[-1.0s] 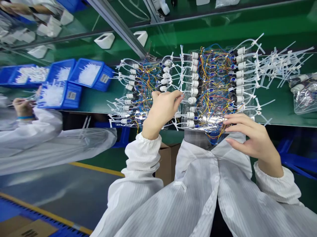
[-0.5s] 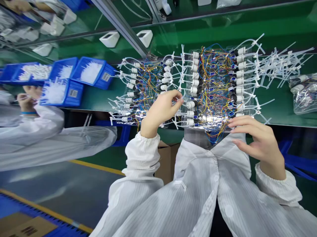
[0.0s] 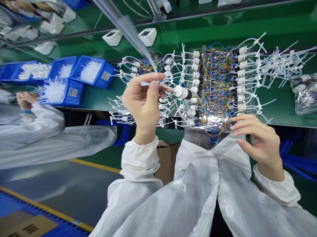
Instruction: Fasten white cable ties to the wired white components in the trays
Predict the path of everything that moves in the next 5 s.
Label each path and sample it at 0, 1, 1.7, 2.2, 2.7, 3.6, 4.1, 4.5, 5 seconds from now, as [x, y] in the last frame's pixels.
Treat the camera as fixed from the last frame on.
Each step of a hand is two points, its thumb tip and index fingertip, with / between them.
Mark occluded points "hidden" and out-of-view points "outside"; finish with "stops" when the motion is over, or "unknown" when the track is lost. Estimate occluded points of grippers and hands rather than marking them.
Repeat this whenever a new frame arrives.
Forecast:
white cylindrical component with wires and tubes: [182, 93] [190, 106] [197, 121] [199, 135] [188, 125] [167, 106] [168, 93] [178, 95] [179, 95]
left hand: [155, 81]/[159, 78] [185, 107]/[181, 95] [172, 89]/[172, 91] [179, 97]/[178, 97] unknown

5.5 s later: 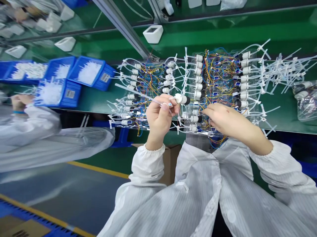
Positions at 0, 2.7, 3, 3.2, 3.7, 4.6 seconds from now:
white cylindrical component with wires and tubes: [182, 99] [130, 177] [154, 170] [192, 149] [203, 150] [203, 148]
right hand: [214, 118]/[208, 120] [236, 142]/[224, 149] [218, 158]/[213, 152] [207, 162]/[203, 159] [210, 150]/[206, 147] [209, 151]/[209, 149]

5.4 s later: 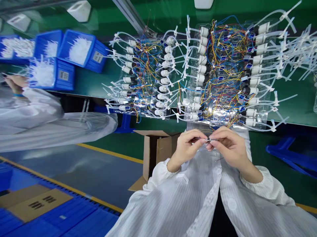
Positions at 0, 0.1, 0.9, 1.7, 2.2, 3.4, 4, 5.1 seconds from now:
white cylindrical component with wires and tubes: [205, 140] [206, 140] [206, 139] [207, 140] [185, 140] [197, 97] stops
left hand: [207, 139]/[207, 140] [208, 140]/[208, 141] [209, 138]/[209, 140] [210, 147]/[211, 143] [181, 150]/[181, 145] [198, 96]/[199, 98] [176, 82]/[179, 81] [189, 87]/[182, 80]
right hand: [207, 144]/[210, 141] [208, 145]/[212, 140] [211, 140]/[207, 142] [206, 151]/[213, 147] [215, 153]/[224, 153] [216, 100]/[216, 103] [223, 105]/[226, 104] [227, 115]/[224, 112]

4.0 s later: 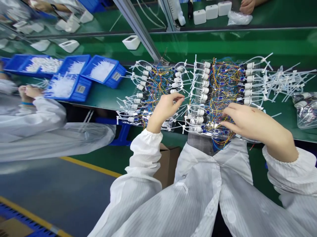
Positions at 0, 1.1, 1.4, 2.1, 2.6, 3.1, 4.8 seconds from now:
white cylindrical component with wires and tubes: [204, 97] [204, 97] [205, 98] [187, 92] [172, 137] [194, 155] [219, 149]
left hand: [183, 100]/[186, 99] [194, 104]/[188, 98] [189, 101]/[185, 97] [167, 32]/[165, 40] unknown
right hand: [223, 120]/[225, 118] [227, 128]/[224, 125] [228, 129]/[225, 127] [231, 129]/[223, 123] [189, 126]/[180, 127] [200, 148]/[200, 143] unknown

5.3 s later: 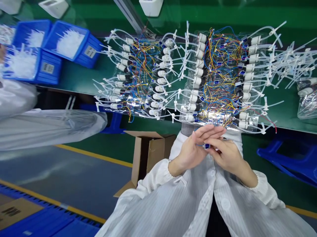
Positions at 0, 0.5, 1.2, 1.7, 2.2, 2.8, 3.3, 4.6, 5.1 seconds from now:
white cylindrical component with wires and tubes: [207, 146] [209, 144] [208, 144] [210, 144] [212, 143] [212, 142] [212, 143] [193, 143] [200, 78]
left hand: [197, 133]/[212, 129] [204, 143]/[203, 140] [207, 146]/[203, 142] [209, 148]/[205, 144] [211, 148]/[208, 142] [215, 149]/[213, 142] [216, 155]/[212, 144] [172, 154]/[141, 113] [156, 49]/[149, 35]
right hand: [208, 147]/[202, 145] [216, 153]/[210, 153] [212, 144]/[211, 145] [212, 143]/[210, 145] [214, 142]/[215, 147] [207, 148]/[214, 145] [211, 145]/[213, 145] [208, 144]/[210, 136] unknown

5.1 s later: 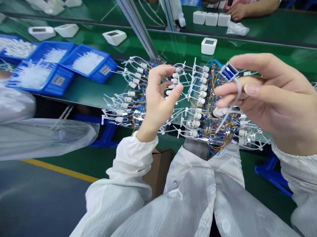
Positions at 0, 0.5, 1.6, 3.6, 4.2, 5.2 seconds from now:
white cylindrical component with wires and tubes: [221, 112] [229, 70] [200, 99] [199, 87] [201, 87] [202, 92]
left hand: [182, 84]/[175, 73] [228, 79]/[215, 85] [197, 102]/[199, 100] [199, 75]/[193, 74] [204, 76]/[197, 76] [203, 81]/[192, 82]
right hand: [235, 83]/[227, 69] [222, 94]/[224, 65] [216, 100]/[234, 109] [277, 141]/[265, 146] [217, 121]/[210, 112] [223, 121]/[215, 116]

